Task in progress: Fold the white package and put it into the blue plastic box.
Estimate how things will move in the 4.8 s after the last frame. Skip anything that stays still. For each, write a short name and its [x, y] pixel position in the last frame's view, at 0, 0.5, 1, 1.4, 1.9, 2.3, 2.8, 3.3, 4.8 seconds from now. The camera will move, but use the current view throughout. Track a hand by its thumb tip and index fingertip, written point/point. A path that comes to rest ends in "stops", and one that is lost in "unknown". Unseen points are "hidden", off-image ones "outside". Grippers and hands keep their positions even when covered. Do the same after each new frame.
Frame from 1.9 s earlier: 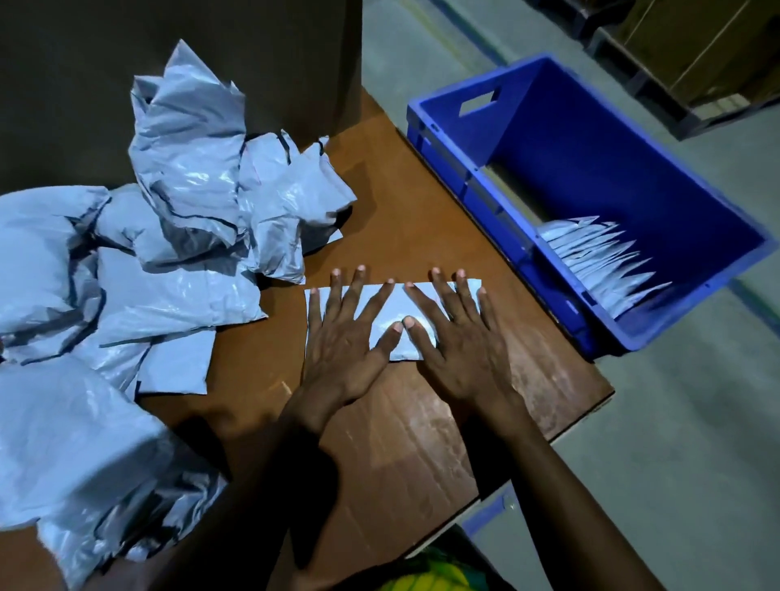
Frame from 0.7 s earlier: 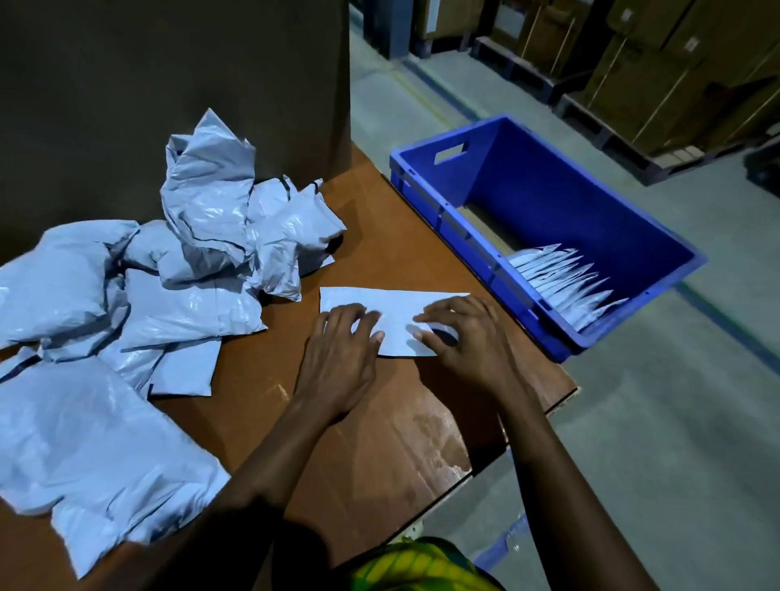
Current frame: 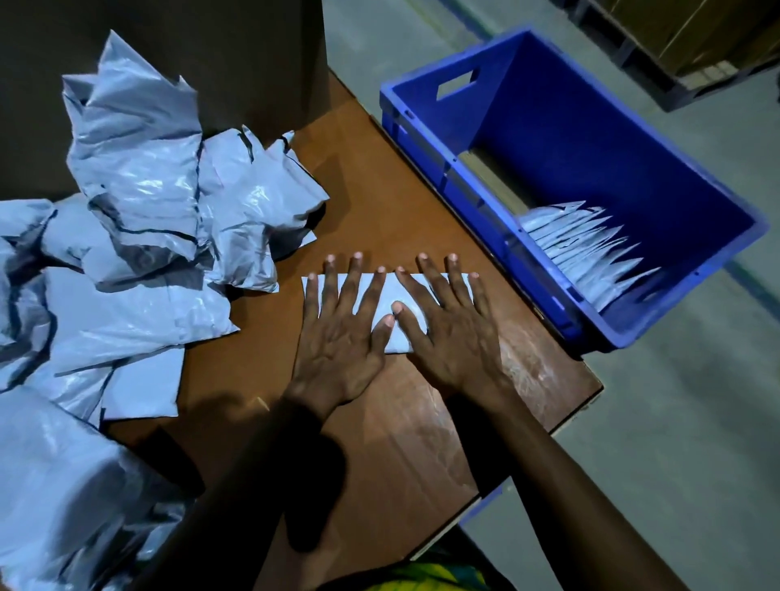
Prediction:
white plastic package: [389, 313] [393, 315] [391, 325] [399, 322] [589, 131] [542, 175] [523, 206] [520, 216] [546, 208]
left hand: [388, 316]/[377, 269] [389, 321]/[377, 273] [363, 374]/[356, 331] [341, 336]/[345, 312] [520, 154]/[539, 122] [511, 181]/[502, 171] [502, 210]/[490, 210] [509, 215]/[490, 217] [522, 188]/[531, 163]
right hand: [405, 306]/[410, 267] [404, 317]/[409, 271] [423, 354]/[425, 350] [432, 332]/[438, 302] [649, 127]/[631, 125] [576, 169]/[566, 161] [545, 212]/[543, 209] [534, 203]/[531, 217] [581, 163]/[564, 162]

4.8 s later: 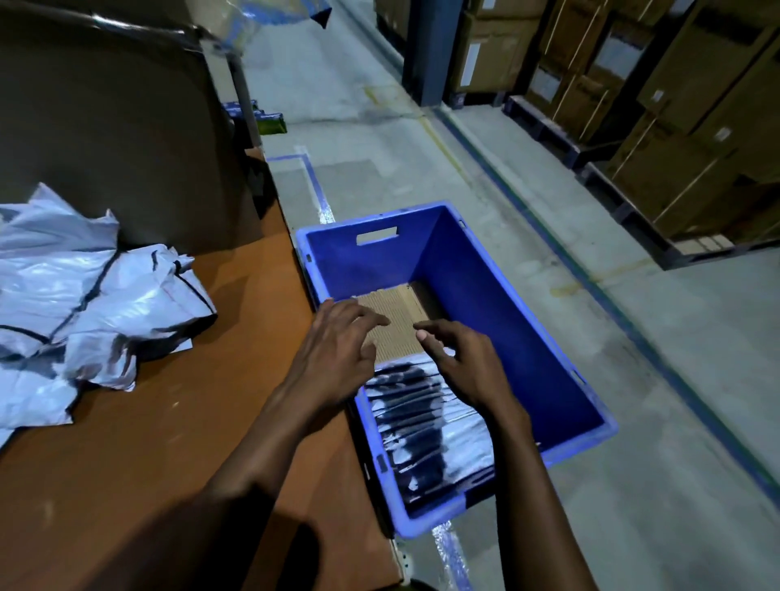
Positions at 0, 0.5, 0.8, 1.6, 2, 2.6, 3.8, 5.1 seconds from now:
white plastic package: [140, 311] [140, 311] [147, 312] [214, 402] [230, 403] [241, 414] [251, 426] [255, 415]
left hand: [366, 343]/[381, 322] [117, 408]/[145, 383] [56, 397]/[61, 366] [95, 415]/[118, 396] [174, 459]/[169, 398] [171, 425]/[189, 381] [203, 436]/[207, 387] [193, 442]/[188, 389]
right hand: [422, 332]/[416, 326] [197, 387]/[191, 376] [109, 367]/[112, 335] [206, 422]/[205, 410] [191, 422]/[202, 398] [208, 430]/[228, 394] [224, 434]/[236, 392] [245, 415]/[273, 376]

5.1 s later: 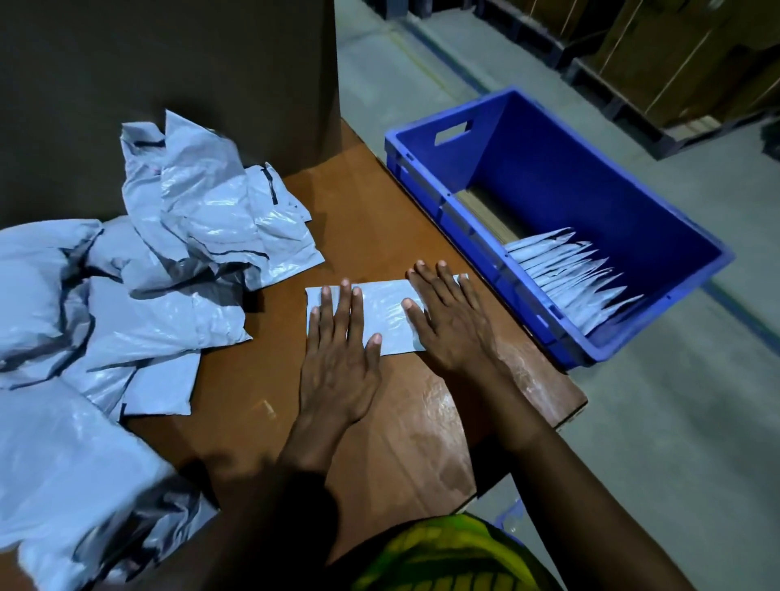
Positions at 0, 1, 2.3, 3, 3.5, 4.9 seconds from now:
white plastic package: [390, 317] [389, 319] [394, 267] [385, 321] stops
left hand: [374, 332]/[353, 288] [362, 322]/[338, 280] [349, 288]/[347, 259] [375, 339]/[355, 298] [373, 333]/[356, 294] [305, 354]/[289, 317]
right hand: [412, 302]/[418, 269] [375, 298]/[369, 267] [431, 261]/[417, 238] [392, 326]/[381, 294] [387, 325]/[378, 294] [333, 344]/[321, 309]

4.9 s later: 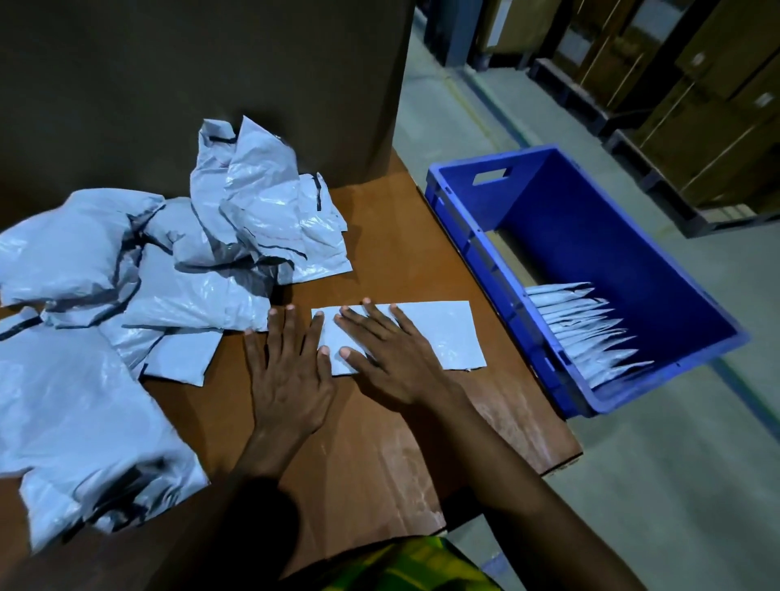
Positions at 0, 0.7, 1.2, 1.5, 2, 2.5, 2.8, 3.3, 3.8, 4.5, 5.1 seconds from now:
white plastic package: [397, 338] [400, 329] [393, 333] [395, 338] [394, 340] [399, 340] [409, 337] [401, 333] [399, 355] [395, 355] [442, 339]
left hand: [320, 351]/[312, 314] [391, 334]/[388, 302] [372, 330]/[366, 300] [353, 331]/[347, 302] [368, 329]/[361, 295] [370, 364]/[355, 330] [343, 368]/[340, 356] [319, 334]/[325, 332] [331, 322]/[331, 310] [378, 355]/[372, 313] [404, 328]/[408, 302]
right hand: [349, 345]/[343, 312] [413, 335]/[409, 301] [410, 334]/[407, 306] [378, 338]/[371, 310] [417, 336]/[417, 299] [429, 379]/[437, 349] [445, 359]/[449, 351] [467, 358]/[466, 339] [448, 327]/[464, 295] [396, 355]/[403, 313] [448, 318]/[453, 303]

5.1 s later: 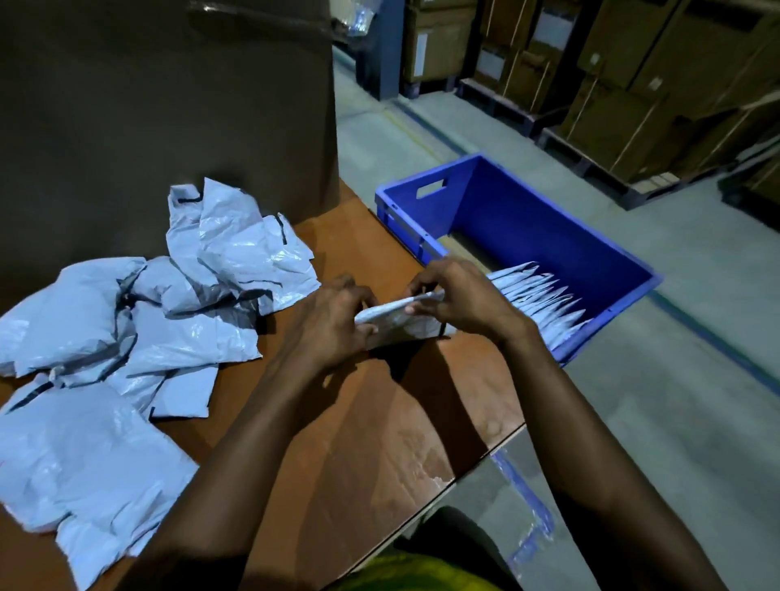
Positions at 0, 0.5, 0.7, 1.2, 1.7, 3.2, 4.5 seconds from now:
white plastic package: [401, 319] [509, 217] [520, 210] [489, 256] [484, 279] [495, 266] [495, 266]
white plastic package: [234, 239] [234, 239] [234, 239] [234, 239] [234, 239] [234, 239] [381, 328]
left hand: [375, 323]/[374, 301] [479, 223]/[477, 213] [495, 215]/[493, 205] [475, 259]/[475, 250] [474, 265]/[468, 272] [289, 335]/[285, 312] [333, 368]/[339, 334]
right hand: [409, 308]/[411, 295] [525, 208]/[521, 203] [544, 202]/[536, 197] [512, 253]/[500, 249] [488, 264]/[486, 268] [334, 319]/[324, 316] [433, 313]/[433, 312]

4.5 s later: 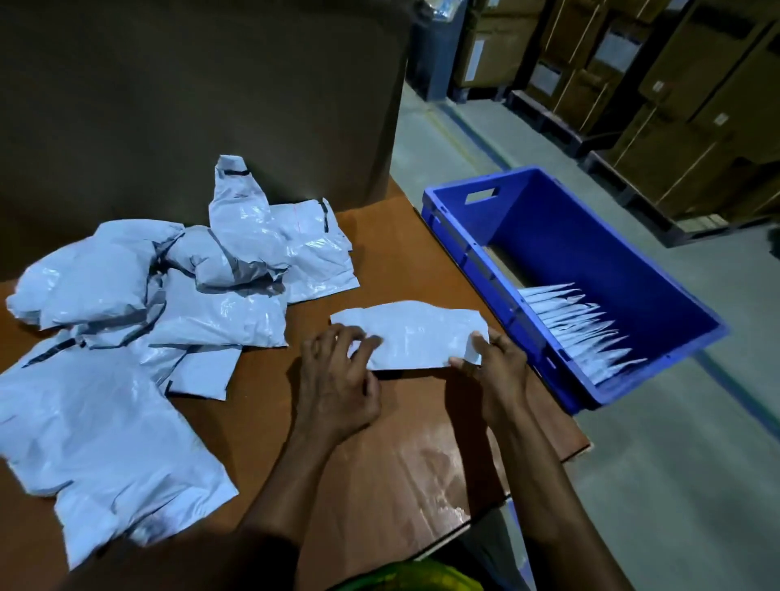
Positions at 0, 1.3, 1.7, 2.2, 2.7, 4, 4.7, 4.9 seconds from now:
white plastic package: [411, 336] [397, 364] [395, 363] [404, 356] [404, 359] [400, 362] [400, 356] [401, 352]
left hand: [361, 374]/[373, 339] [398, 356]/[385, 314] [401, 359]/[389, 318] [354, 407]/[337, 371] [345, 410]/[333, 374] [391, 350]/[387, 314] [363, 362]/[367, 349] [362, 366]/[368, 350]
right hand: [474, 331]/[473, 329] [417, 354]/[431, 322] [416, 355]/[426, 320] [377, 349]/[373, 317] [338, 359]/[316, 333] [410, 339]/[409, 306] [403, 358]/[400, 349] [403, 359]/[400, 348]

